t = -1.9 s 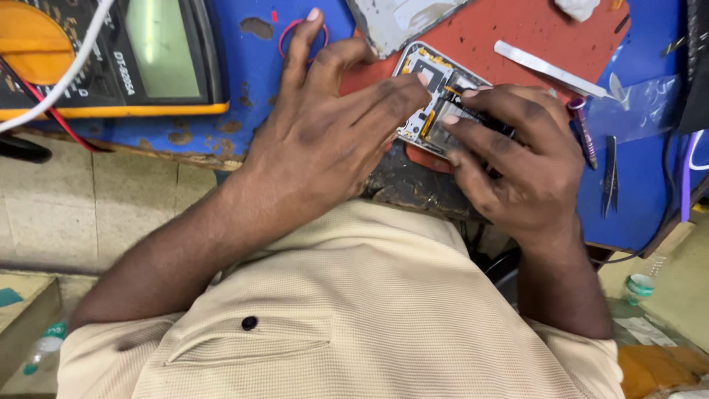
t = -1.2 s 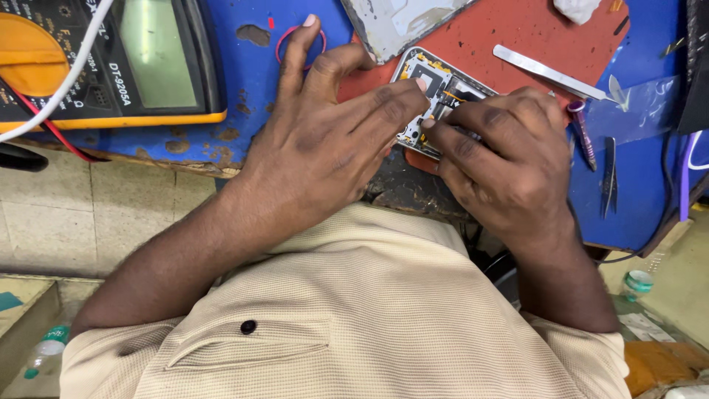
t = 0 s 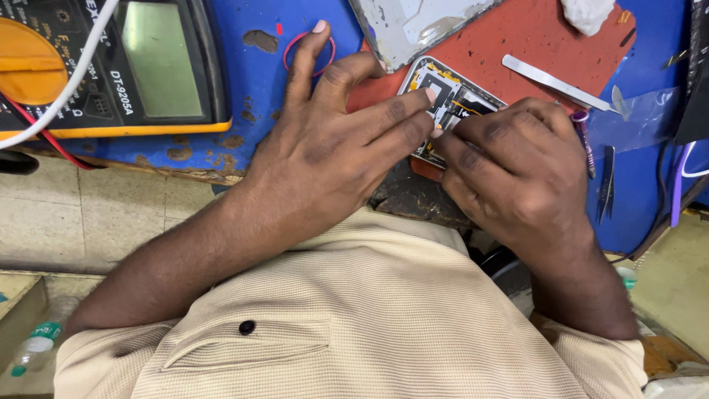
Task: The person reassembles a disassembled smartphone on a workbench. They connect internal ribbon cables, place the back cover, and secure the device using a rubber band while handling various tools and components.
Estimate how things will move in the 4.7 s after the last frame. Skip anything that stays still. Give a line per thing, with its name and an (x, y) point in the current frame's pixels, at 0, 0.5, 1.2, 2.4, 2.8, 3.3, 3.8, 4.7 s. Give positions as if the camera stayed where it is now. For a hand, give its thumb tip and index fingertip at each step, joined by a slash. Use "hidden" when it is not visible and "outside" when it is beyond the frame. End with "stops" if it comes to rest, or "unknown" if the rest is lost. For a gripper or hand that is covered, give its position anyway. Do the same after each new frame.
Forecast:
opened white smartphone: (463, 123) (463, 124) (464, 125) (466, 123) (469, 126) (476, 118) (495, 107) (523, 88)
left hand: (397, 149)/(418, 124) (394, 153)/(410, 128) (387, 149)/(404, 127) (391, 149)/(412, 123) (391, 149)/(420, 119) (396, 138)/(426, 105) (441, 96)/(460, 79) (482, 75)/(493, 43)
right hand: (447, 159)/(439, 135) (439, 162)/(439, 134) (450, 144)/(445, 133) (470, 150)/(463, 124) (454, 182)/(486, 138) (469, 156)/(487, 132) (489, 115)/(517, 106) (560, 123)/(588, 94)

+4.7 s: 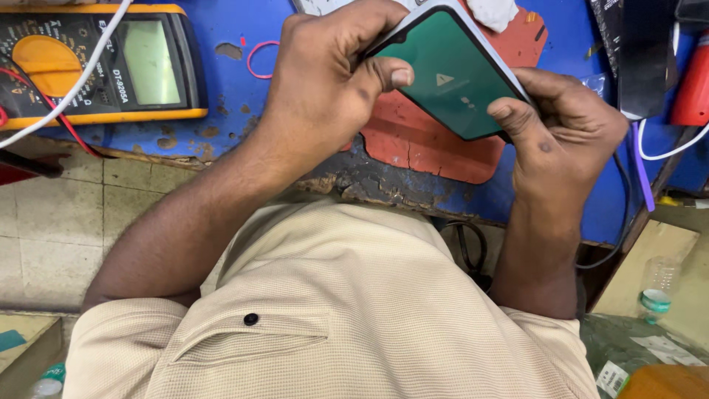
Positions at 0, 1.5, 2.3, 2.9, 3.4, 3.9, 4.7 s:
opened white smartphone: (452, 71) (472, 88) (495, 107) (463, 102) (409, 97) (367, 92) (434, 95)
black tool with orange end: hidden hidden (571, 144) (509, 123) (459, 99) (449, 99) (532, 160)
left hand: (413, 62)/(413, 34) (422, 105)/(430, 45) (487, 117)/(527, 87) (478, 106)/(510, 84) (437, 119)/(431, 86) (361, 115)/(352, 77) (445, 196)/(447, 203)
right hand: (493, 99)/(514, 74) (550, 97)/(552, 100) (544, 98)/(557, 112) (483, 96)/(498, 108) (456, 94)/(465, 90) (457, 94)/(455, 82) (483, 151)/(485, 80)

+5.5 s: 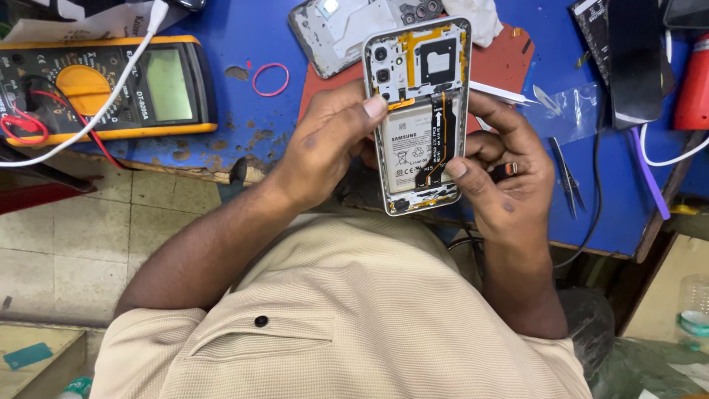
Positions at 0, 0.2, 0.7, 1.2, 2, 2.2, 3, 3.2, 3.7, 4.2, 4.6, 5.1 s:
opened white smartphone: (419, 117) (417, 120) (409, 122) (406, 131) (419, 93) (406, 106) (412, 143) stops
black tool with orange end: (506, 170) (503, 170) (495, 171) (493, 174) (493, 172) (493, 171) (481, 186) stops
left hand: (371, 102)/(407, 108) (369, 100)/(408, 107) (394, 122)/(409, 113) (393, 129)/(408, 125) (373, 91)/(387, 51) (405, 101)/(405, 64) (423, 139)/(423, 120) stops
right hand: (449, 161)/(469, 105) (450, 162)/(468, 107) (441, 162)/(464, 110) (440, 169)/(458, 118) (442, 149)/(457, 119) (446, 150)/(458, 128) (440, 178)/(464, 127) (444, 182)/(468, 130) (443, 184)/(467, 134) stops

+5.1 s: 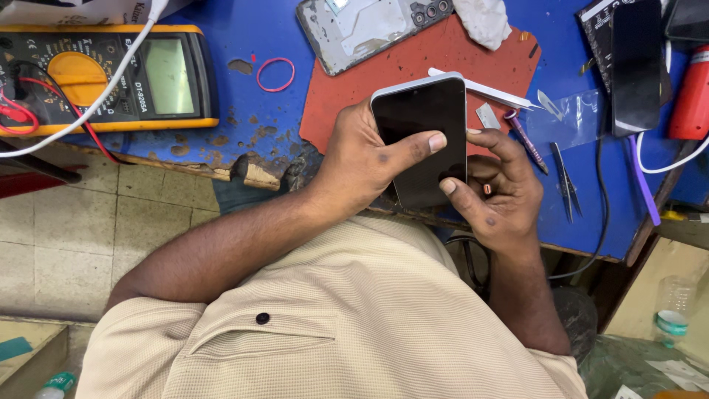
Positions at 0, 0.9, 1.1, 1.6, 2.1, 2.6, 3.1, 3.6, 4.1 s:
opened white smartphone: (422, 141) (421, 138) (419, 138) (419, 124) (406, 132) (400, 124) (388, 132) stops
purple precision screwdriver: (526, 142) (526, 142) (526, 142) (526, 142) (526, 142) (526, 142) (530, 145) (428, 10) (459, 53)
black tool with orange end: (486, 190) (484, 188) (483, 187) (487, 174) hidden hidden hidden (537, 143) (537, 143)
left hand: (437, 140)/(433, 117) (435, 136)/(431, 122) (434, 136)/(431, 121) (423, 116)/(428, 109) (384, 169)/(401, 86) (376, 166)/(404, 96) (333, 73)/(335, 33) (306, 75)/(300, 81) (354, 105)/(339, 78)
right hand: (449, 183)/(474, 134) (445, 181)/(472, 132) (445, 182)/(471, 133) (449, 167)/(476, 120) (424, 157)/(427, 147) (551, 137)/(577, 135) (523, 143)/(534, 141) (432, 18)/outside (440, 57)/(499, 28)

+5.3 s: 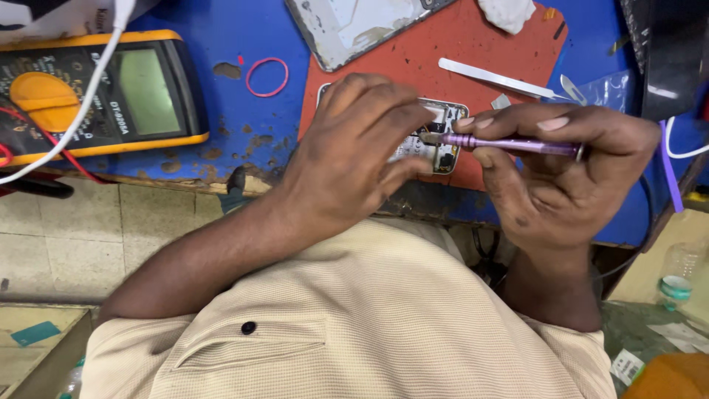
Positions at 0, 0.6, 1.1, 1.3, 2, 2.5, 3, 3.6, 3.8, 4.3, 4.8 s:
opened white smartphone: (392, 131) (395, 131) (393, 132) (394, 133) (401, 130) (434, 124) (411, 132) (411, 132) (416, 129) (422, 129) (428, 128)
purple precision screwdriver: (507, 144) (516, 149) (506, 149) (507, 152) (562, 111) (528, 106) (491, 100) (473, 123) (473, 115) (461, 108) (465, 97)
left hand: (420, 167)/(424, 114) (401, 177)/(418, 103) (398, 179)/(415, 102) (398, 183)/(416, 102) (349, 175)/(358, 89) (384, 169)/(389, 84) (398, 118)/(389, 94) (391, 121)/(383, 109) (393, 158)/(391, 72) (374, 171)/(378, 84) (373, 167)/(378, 81)
right hand: (482, 140)/(557, 121) (502, 149)/(533, 150) (480, 141)/(515, 135) (481, 144)/(514, 137) (514, 112)/(597, 79) outside (468, 99)/(556, 76) (446, 119)/(525, 98) (453, 109)/(507, 91) (447, 105)/(486, 88) (434, 96)/(467, 77)

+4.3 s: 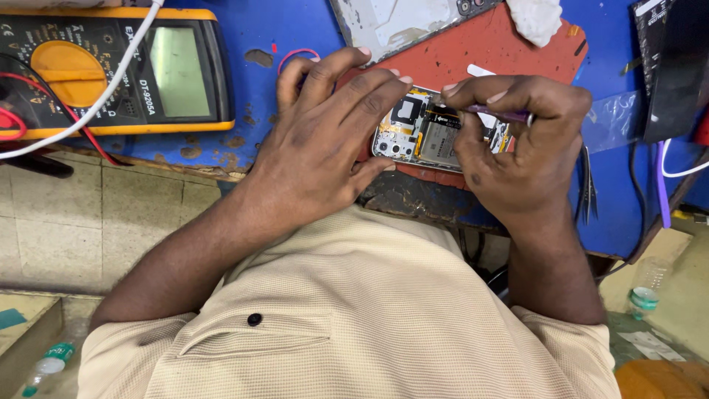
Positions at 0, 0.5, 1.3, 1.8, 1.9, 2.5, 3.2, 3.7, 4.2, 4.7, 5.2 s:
purple precision screwdriver: (490, 112) (493, 102) (476, 100) outside outside (519, 90) (510, 111) (506, 160) (483, 163) stops
left hand: (386, 171)/(401, 84) (385, 166)/(401, 81) (385, 166)/(400, 84) (390, 143)/(390, 80) (383, 136)/(382, 81) (419, 124)/(412, 99) (409, 125)/(403, 114) (386, 126)/(384, 120) (378, 124)/(376, 122) stops
right hand: (466, 109)/(510, 95) (454, 100)/(490, 84) (443, 100)/(476, 80) outside outside (485, 101)/(569, 66) (474, 116)/(558, 100) (483, 158)/(545, 156) (460, 163)/(515, 154) (463, 166)/(513, 158) (464, 166)/(512, 160)

